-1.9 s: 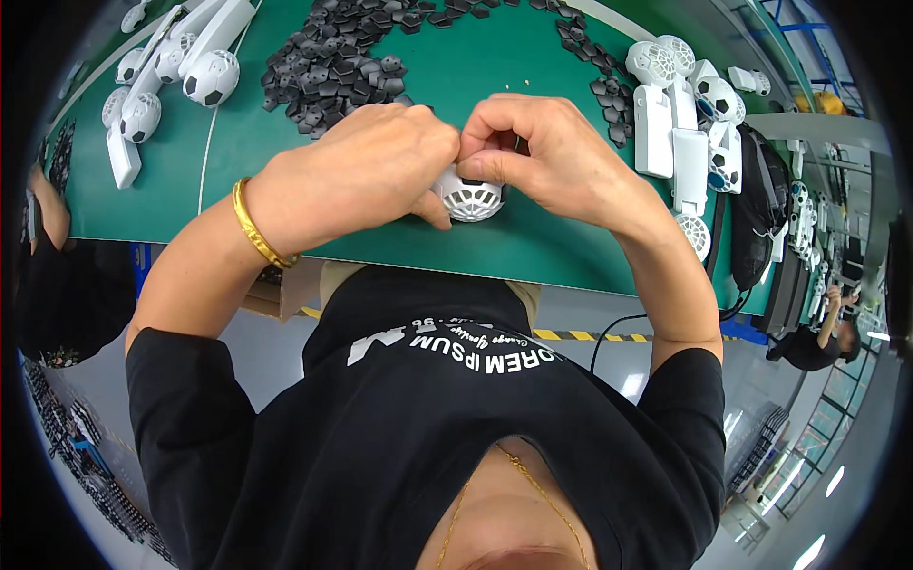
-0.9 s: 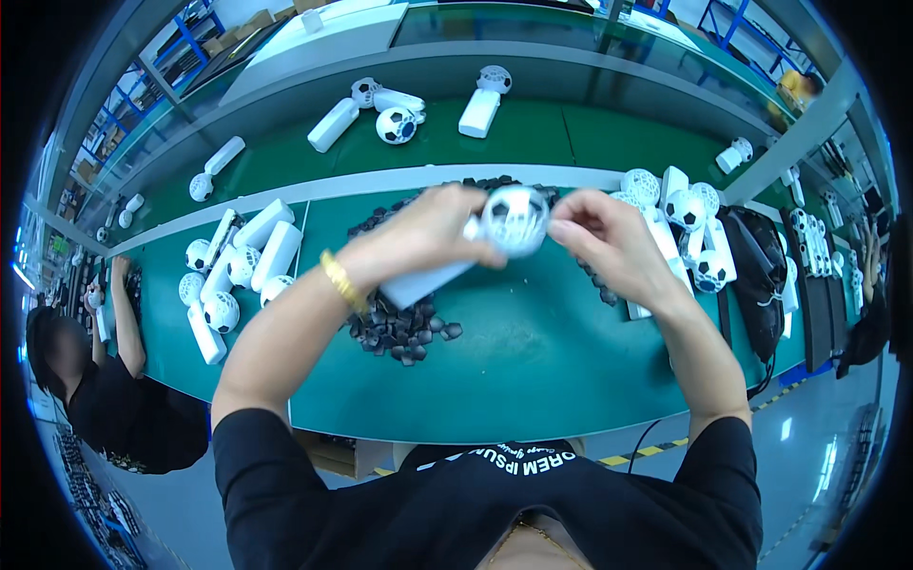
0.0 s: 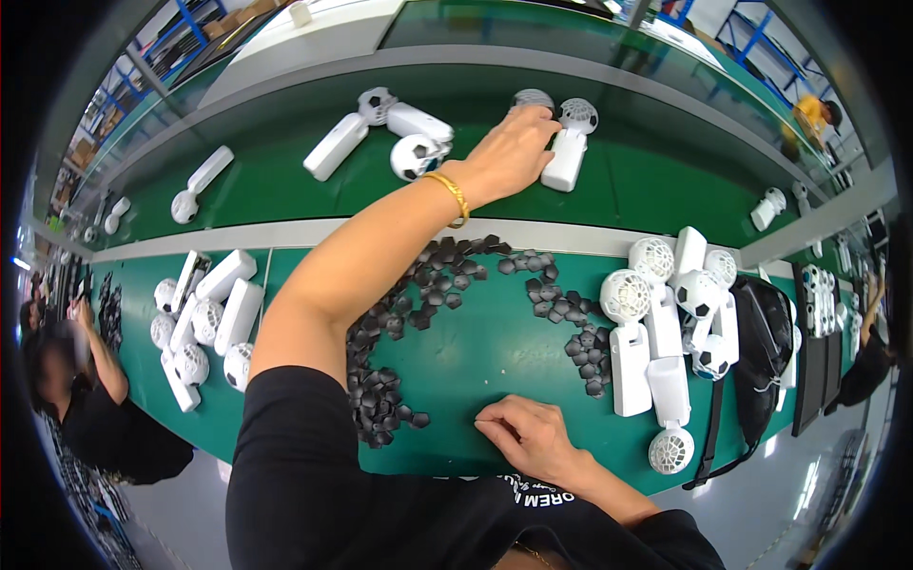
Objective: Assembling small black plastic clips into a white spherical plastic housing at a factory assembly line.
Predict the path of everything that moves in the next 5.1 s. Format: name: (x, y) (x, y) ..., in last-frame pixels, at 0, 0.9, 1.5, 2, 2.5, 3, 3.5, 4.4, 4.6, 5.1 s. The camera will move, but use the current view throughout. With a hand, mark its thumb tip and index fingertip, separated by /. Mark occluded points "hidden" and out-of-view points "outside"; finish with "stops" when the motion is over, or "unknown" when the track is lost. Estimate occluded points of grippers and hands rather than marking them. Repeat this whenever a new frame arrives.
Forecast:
white ball-head handheld fan: (201, 182) (223, 176) (195, 156) (351, 471) (411, 486) (415, 489) (411, 488) (415, 485) (410, 489) (409, 493)
black pentagon clip: hidden hidden hidden hidden hidden (456, 453) (442, 463) (440, 458) (438, 466) (440, 473)
bunch of black pentagon clips: hidden hidden hidden hidden hidden (528, 345) (528, 345) (528, 345) (539, 312) (481, 394)
left hand: (545, 152)/(550, 121) (219, 199)/(194, 187) (176, 162)/(163, 140) (296, 412)/(346, 376) (428, 465)/(421, 407) (434, 473)/(431, 418) (419, 465)/(424, 417) (423, 469)/(423, 413) (423, 477)/(426, 418) (424, 485)/(425, 419)
right hand: (480, 422)/(486, 417) (488, 409)/(494, 408) (495, 379)/(497, 375) (484, 260)/(489, 245) (475, 342)/(478, 329) (456, 460)/(454, 450) (445, 467)/(446, 456) (456, 424)/(461, 393) (517, 313)/(534, 279) (442, 266)/(447, 230)

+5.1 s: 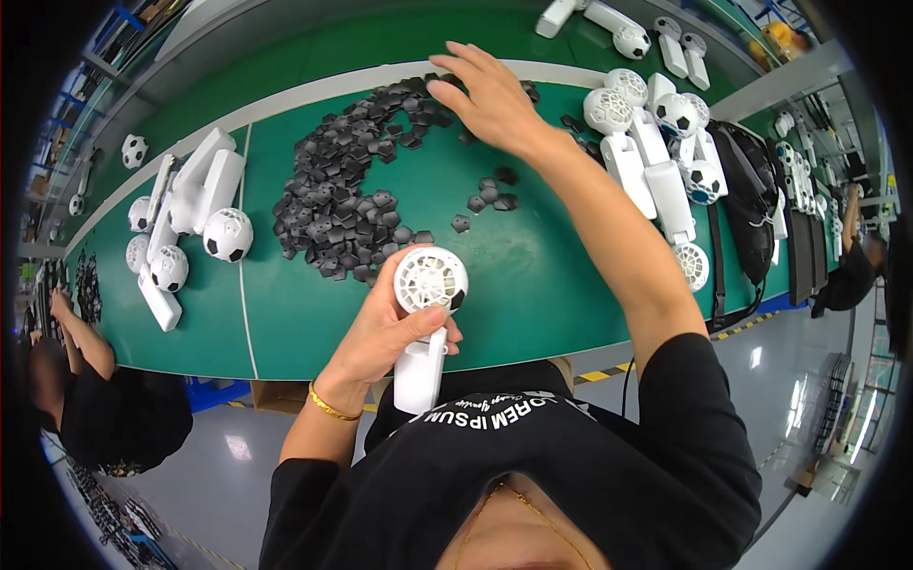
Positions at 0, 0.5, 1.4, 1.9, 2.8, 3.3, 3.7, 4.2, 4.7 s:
white ball-head handheld fan: (425, 325) (427, 325) (425, 330) (420, 326) (431, 347) (419, 335) (428, 350) (439, 345) (447, 355)
black pentagon clip: (456, 301) (462, 304) (456, 303) (445, 291) (465, 336) (451, 312) hidden hidden hidden
black pentagon clip: hidden hidden hidden hidden (470, 299) (449, 271) (482, 316) hidden hidden
black pentagon clip: hidden hidden hidden hidden hidden hidden (453, 232) (466, 308) (475, 330)
bunch of black pentagon clips: (489, 195) (485, 173) (463, 215) (463, 215) (463, 215) hidden hidden hidden hidden
left hand: (441, 309)/(429, 247) (448, 313)/(434, 250) (441, 303)/(431, 254) (426, 294)/(424, 254) (457, 343)/(440, 271) (439, 316)/(422, 261) (460, 360)/(437, 287) (463, 372)/(439, 295) (463, 387)/(436, 303)
right hand: (433, 92)/(433, 66) (499, 190)/(488, 171) (487, 196)/(480, 182) (472, 184)/(472, 174) (466, 293)/(469, 283) (479, 208)/(472, 198) (465, 235)/(467, 226) (459, 302)/(462, 293) (469, 333)/(474, 312)

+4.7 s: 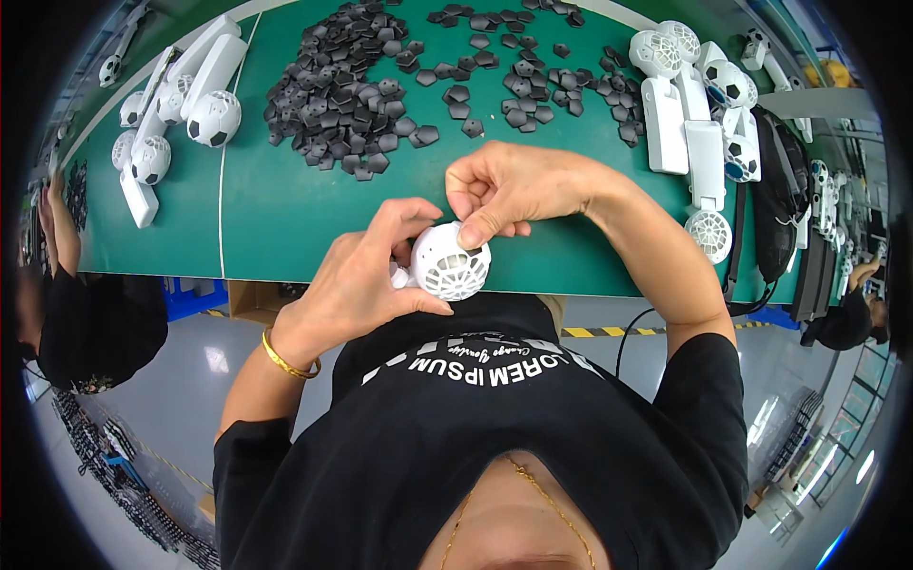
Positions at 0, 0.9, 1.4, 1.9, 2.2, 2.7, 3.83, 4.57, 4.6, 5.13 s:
white ball-head handheld fan: (432, 269) (430, 248) (452, 252) (466, 263) (467, 263) (465, 258) (450, 256) (442, 256) (439, 252) (397, 71)
black pentagon clip: (469, 245) (471, 210) hidden hidden hidden hidden (501, 240) hidden hidden hidden
left hand: (444, 310)/(429, 207) (442, 281)/(437, 194) (456, 275)/(446, 181) (458, 270)/(459, 178) (457, 272)/(462, 173) (457, 275)/(463, 171) (447, 277)/(458, 136) (444, 290)/(466, 142) (444, 289)/(462, 139) (433, 83)/outside
right hand: (461, 247)/(471, 225) (475, 123)/(475, 112) (478, 215)/(477, 204) (463, 224)/(483, 221) (462, 222)/(485, 219) (467, 230)/(499, 228) (462, 244)/(469, 217) (457, 255)/(476, 216) (454, 256)/(473, 215) (502, 116)/(505, 118)

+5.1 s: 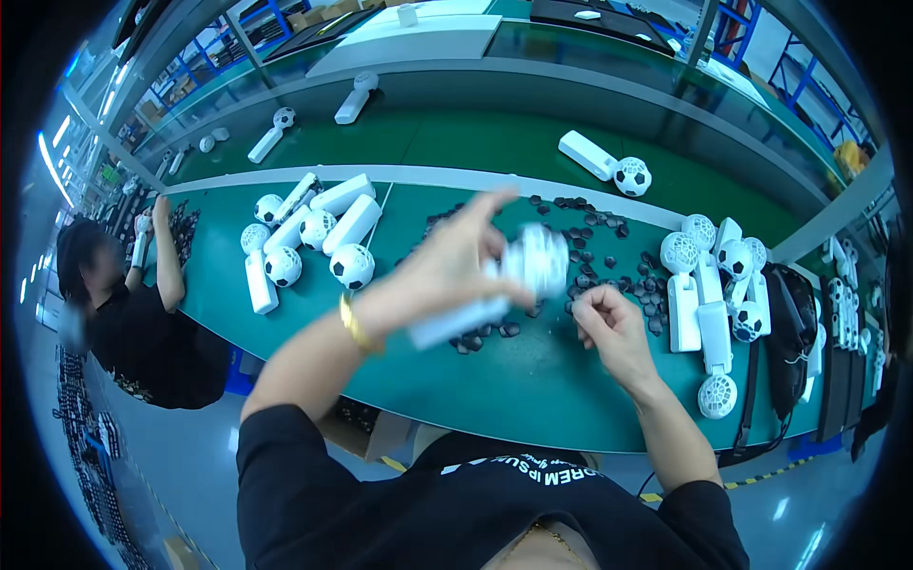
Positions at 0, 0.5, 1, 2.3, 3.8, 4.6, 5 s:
white ball-head handheld fan: (499, 285) (495, 125) stops
white ball-head handheld fan: (355, 98) (355, 98) hidden (444, 352) (507, 399) stops
left hand: (523, 300)/(511, 193) (484, 97)/(463, 89) (374, 100)/(372, 94) (443, 369)/(462, 312) (525, 379)/(512, 342) stops
right hand: (564, 322)/(566, 322) (572, 345)/(573, 348) (574, 342)/(576, 340) (538, 311)/(545, 302) (531, 371)/(542, 356) (590, 283)/(592, 268) (586, 284)/(585, 272)

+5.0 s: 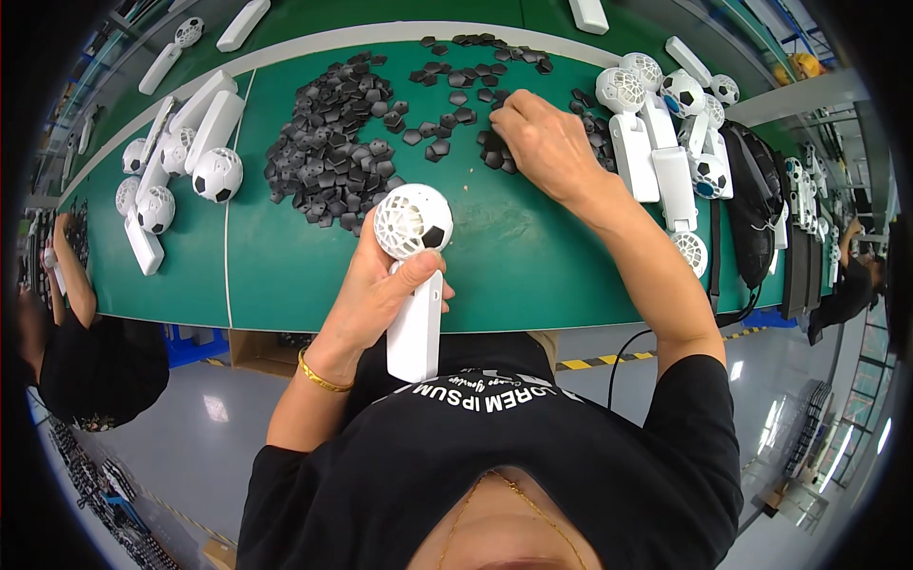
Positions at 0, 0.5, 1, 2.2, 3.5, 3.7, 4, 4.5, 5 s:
white ball-head handheld fan: (414, 278) (419, 283) (419, 294) (401, 282) (424, 271) (428, 270) (434, 269) (419, 268) (417, 267)
black pentagon clip: (432, 238) (455, 257) (461, 281) hidden hidden hidden hidden hidden hidden
black pentagon clip: hidden (469, 205) (464, 243) (460, 230) hidden hidden hidden hidden hidden
black pentagon clip: hidden hidden hidden hidden (453, 231) (458, 236) (470, 245) (456, 234) (471, 256)
left hand: (437, 247)/(416, 206) (458, 270)/(428, 204) (463, 295)/(437, 216) (439, 280)/(405, 207) (448, 289)/(424, 212) unknown
right hand: (508, 125)/(504, 112) (471, 203)/(471, 204) (460, 233)/(468, 213) (434, 130)/(441, 123) (446, 222)/(467, 222) (452, 226)/(473, 221) (460, 234)/(475, 226) (460, 137)/(452, 126) (454, 208)/(450, 207)

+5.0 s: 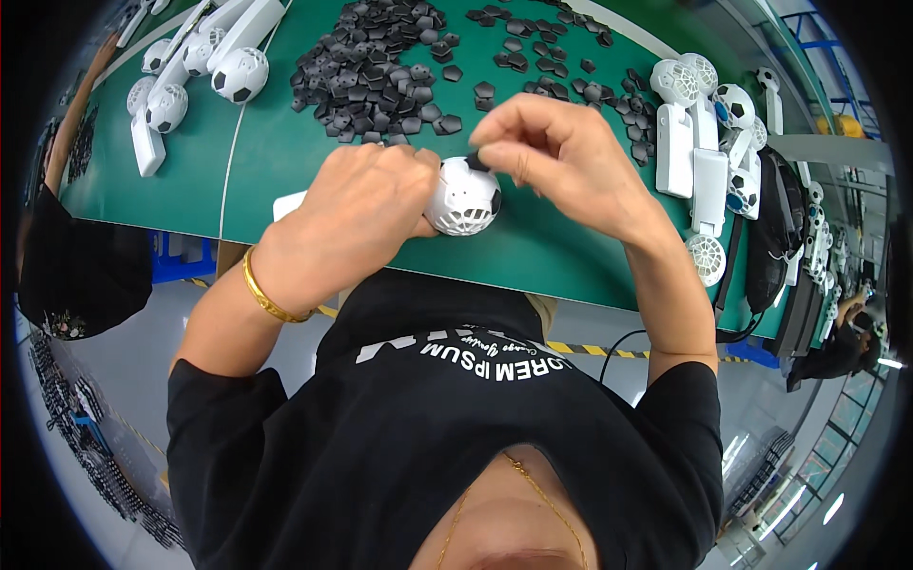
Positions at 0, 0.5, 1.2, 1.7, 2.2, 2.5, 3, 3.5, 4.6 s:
white ball-head handheld fan: (438, 199) (447, 204) (450, 200) (442, 196) hidden outside outside stops
white ball-head handheld fan: hidden hidden hidden hidden hidden hidden outside outside (412, 177)
black pentagon clip: (478, 161) (469, 196) hidden hidden hidden hidden hidden hidden hidden
left hand: (421, 209)/(413, 180) (415, 199)/(409, 190) (414, 177)/(415, 177) (411, 207)/(409, 173) outside outside outside outside (413, 195)/(437, 119)
right hand: (492, 145)/(486, 145) (475, 185)/(477, 177) (474, 194)/(488, 164) (470, 206)/(478, 170) (528, 143)/(534, 138) (531, 161)/(534, 158) (540, 165)/(545, 162) (536, 159)/(539, 154) (518, 49)/(528, 49)

